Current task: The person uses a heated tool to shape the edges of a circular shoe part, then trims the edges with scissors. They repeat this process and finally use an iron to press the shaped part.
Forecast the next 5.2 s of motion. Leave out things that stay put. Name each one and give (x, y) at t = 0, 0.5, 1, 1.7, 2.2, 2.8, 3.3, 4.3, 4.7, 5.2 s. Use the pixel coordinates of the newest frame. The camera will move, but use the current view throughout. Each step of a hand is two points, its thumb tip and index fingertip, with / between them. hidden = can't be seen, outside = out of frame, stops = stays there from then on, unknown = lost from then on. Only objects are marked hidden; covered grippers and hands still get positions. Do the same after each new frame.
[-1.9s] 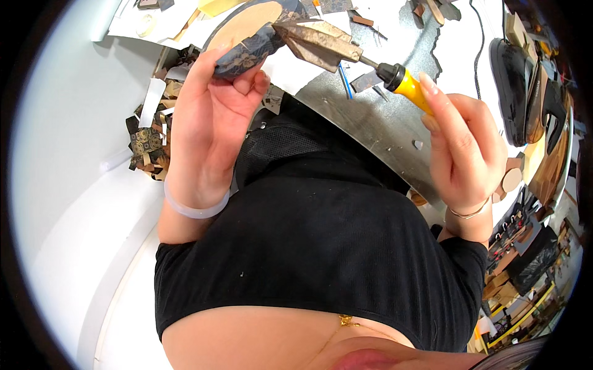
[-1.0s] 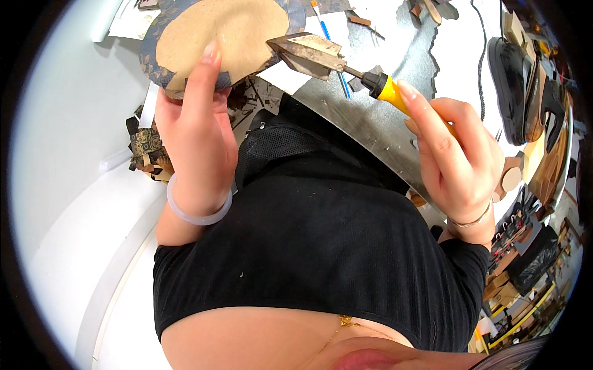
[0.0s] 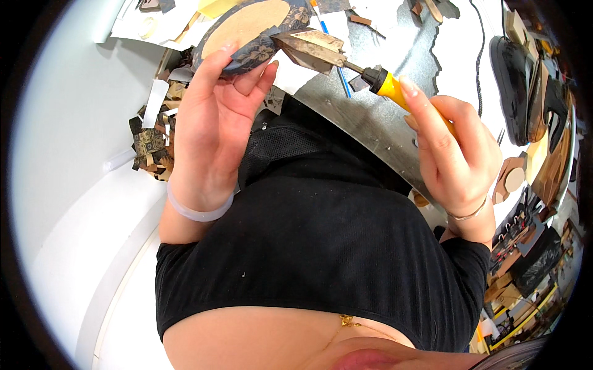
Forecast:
oval tan shoe part with blue patterned fabric edge: (250, 31) (242, 36) (251, 42) (256, 41) (252, 43) (267, 40) (268, 37) (278, 25) (291, 24) (263, 27)
small iron with yellow handle: (359, 70) (356, 67) (400, 22) (383, 69) (376, 76) (396, 60) (381, 85) (419, 48) (393, 77) (414, 63)
left hand: (220, 51)/(238, 40) (233, 49)/(235, 31) (215, 48)/(239, 30) (218, 57)/(239, 51) (215, 59)/(227, 46) (227, 55)/(247, 47) (228, 51)/(246, 41) (244, 37)/(263, 29) (254, 34)/(271, 31) (242, 31)/(245, 26)
right hand: (432, 118)/(408, 88) (427, 119)/(403, 84) (456, 85)/(447, 51) (448, 122)/(436, 88) (440, 127)/(424, 96) (457, 119)/(448, 84) (440, 135)/(429, 104) (469, 115)/(466, 78) (453, 127)/(442, 96) (452, 116)/(456, 86)

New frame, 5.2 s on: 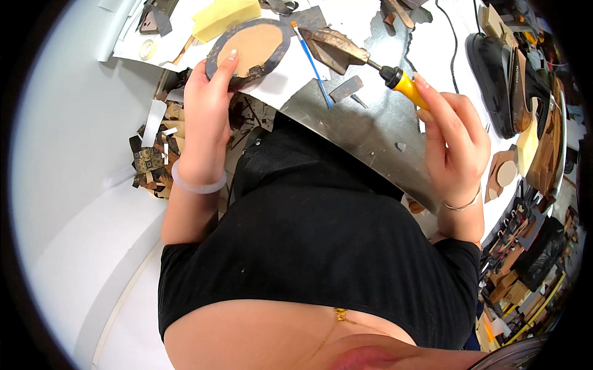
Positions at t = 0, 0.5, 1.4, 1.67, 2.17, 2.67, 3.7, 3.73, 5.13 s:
oval tan shoe part with blue patterned fabric edge: (250, 50) (247, 58) (245, 62) (245, 63) (239, 76) (250, 65) (251, 67) (250, 67) (245, 62)
small iron with yellow handle: (378, 68) (363, 69) (356, 67) (355, 65) (356, 63) (336, 81) (346, 50) (347, 48) (328, 80)
left hand: (232, 54)/(234, 50) (261, 97)/(246, 78) (253, 106)/(245, 96) (200, 81)/(206, 88) (212, 91)/(230, 86) (209, 88)/(232, 81) (218, 87)/(238, 72) (217, 85)/(239, 73) (224, 87)/(225, 69)
right hand: (422, 112)/(415, 81) (422, 110)/(404, 82) (413, 105)/(396, 79) (414, 103)/(395, 77) (417, 103)/(394, 72) (405, 117)/(377, 85) (409, 93)/(387, 63) (412, 93)/(389, 63) (399, 114)/(367, 85)

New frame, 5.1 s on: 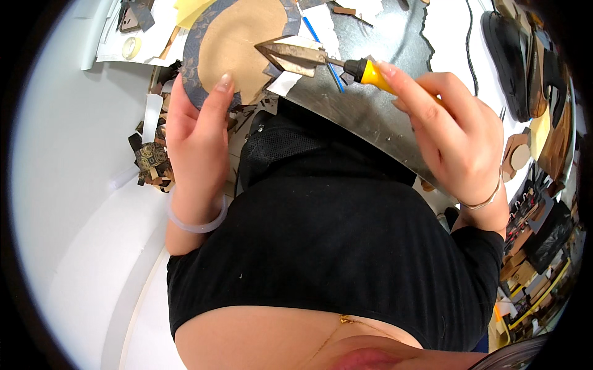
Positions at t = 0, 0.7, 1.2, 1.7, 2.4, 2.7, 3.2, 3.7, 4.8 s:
oval tan shoe part with blue patterned fabric edge: (239, 48) (250, 44) (243, 43) (258, 49) (269, 45) (261, 48) (273, 44) (270, 42) (248, 44)
small iron with yellow handle: (341, 64) (353, 67) (358, 70) (370, 45) (369, 84) (371, 81) (393, 47) (374, 86) (400, 41)
left hand: (216, 80)/(216, 59) (218, 68)/(237, 62) (221, 74)/(236, 55) (228, 77)/(241, 58) (234, 72)/(256, 66) (235, 78)/(244, 55) (238, 71)/(261, 59) (236, 72)/(258, 65) (257, 84)/(246, 50)
right hand: (424, 103)/(390, 71) (434, 109)/(406, 74) (433, 111)/(409, 80) (443, 95)/(422, 64) (442, 123)/(422, 96) (443, 123)/(422, 96) (457, 102)/(444, 72) (442, 126)/(424, 98) (457, 95)/(448, 65)

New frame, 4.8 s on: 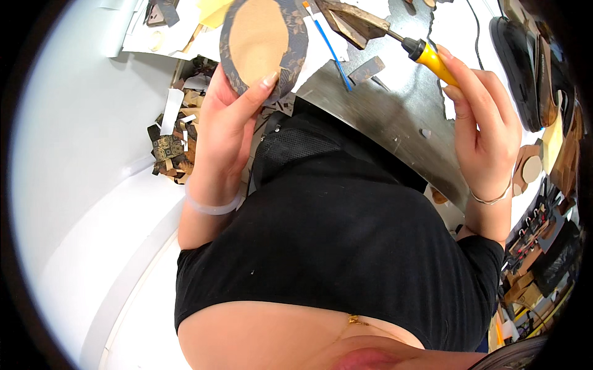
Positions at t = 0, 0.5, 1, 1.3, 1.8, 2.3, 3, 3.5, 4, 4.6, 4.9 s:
oval tan shoe part with blue patterned fabric edge: (262, 42) (264, 41) (277, 42) (274, 44) (282, 51) (282, 47) (269, 45) (254, 54) (252, 65) (297, 74) (345, 96)
small iron with yellow handle: (398, 39) (393, 67) (373, 85) (371, 85) (369, 63) (386, 77) (379, 77) hidden hidden hidden hidden
left hand: (267, 76)/(261, 47) (227, 55)/(253, 40) (244, 54)/(270, 45) (249, 53)/(262, 40) (262, 58)/(267, 40) (252, 54)/(276, 48) (252, 52)/(259, 40) (250, 65)/(254, 45) (237, 68)/(248, 50) (278, 74)/(287, 59) (336, 97)/(332, 63)
right hand: (457, 90)/(444, 58) (461, 114)/(444, 79) (445, 125)/(422, 92) (444, 125)/(420, 92) (443, 107)/(420, 73) (456, 116)/(436, 85) (450, 117)/(428, 83) unknown

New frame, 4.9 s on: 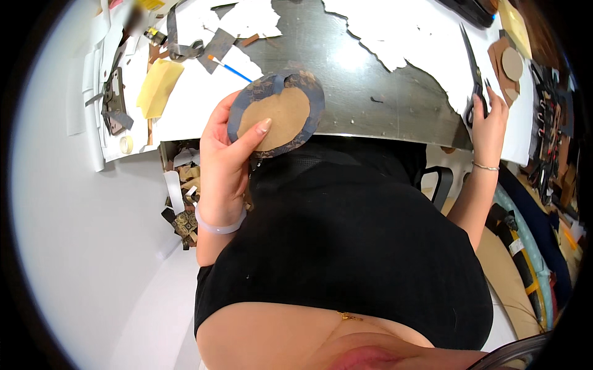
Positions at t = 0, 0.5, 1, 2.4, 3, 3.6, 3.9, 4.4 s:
oval tan shoe part with blue patterned fabric edge: (276, 114) (272, 111) (268, 103) (268, 99) (255, 107) (256, 109) (264, 114) (270, 117)
large black scissors: (477, 81) (483, 92) (408, 174) (395, 171) (459, 69) stops
left hand: (266, 120)/(251, 94) (267, 132)/(235, 109) (266, 134)/(219, 114) (265, 132)/(209, 118) (211, 97)/(232, 77) (234, 94)/(239, 86) (241, 101)/(246, 96) (250, 111)/(247, 96)
right hand: (479, 98)/(489, 92) (489, 118)/(483, 113) (434, 240)/(417, 194) (417, 236)/(409, 195) (467, 102)/(476, 93) (465, 91)/(471, 77) (293, 102)/(282, 70) (300, 100)/(286, 73)

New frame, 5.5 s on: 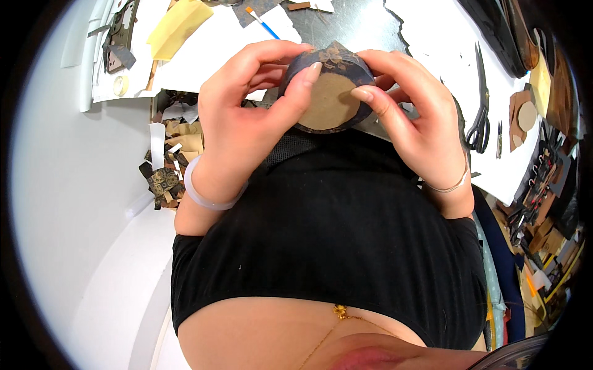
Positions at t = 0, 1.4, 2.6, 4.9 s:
oval tan shoe part with blue patterned fabric edge: (328, 92) (289, 66) (286, 30) (170, 73)
left hand: (315, 76)/(303, 51) (273, 59)/(289, 41) (298, 59)/(295, 21) (147, 77)/(164, 56)
right hand: (365, 92)/(357, 59) (329, 23)/outside (303, 31)/(308, 21) outside

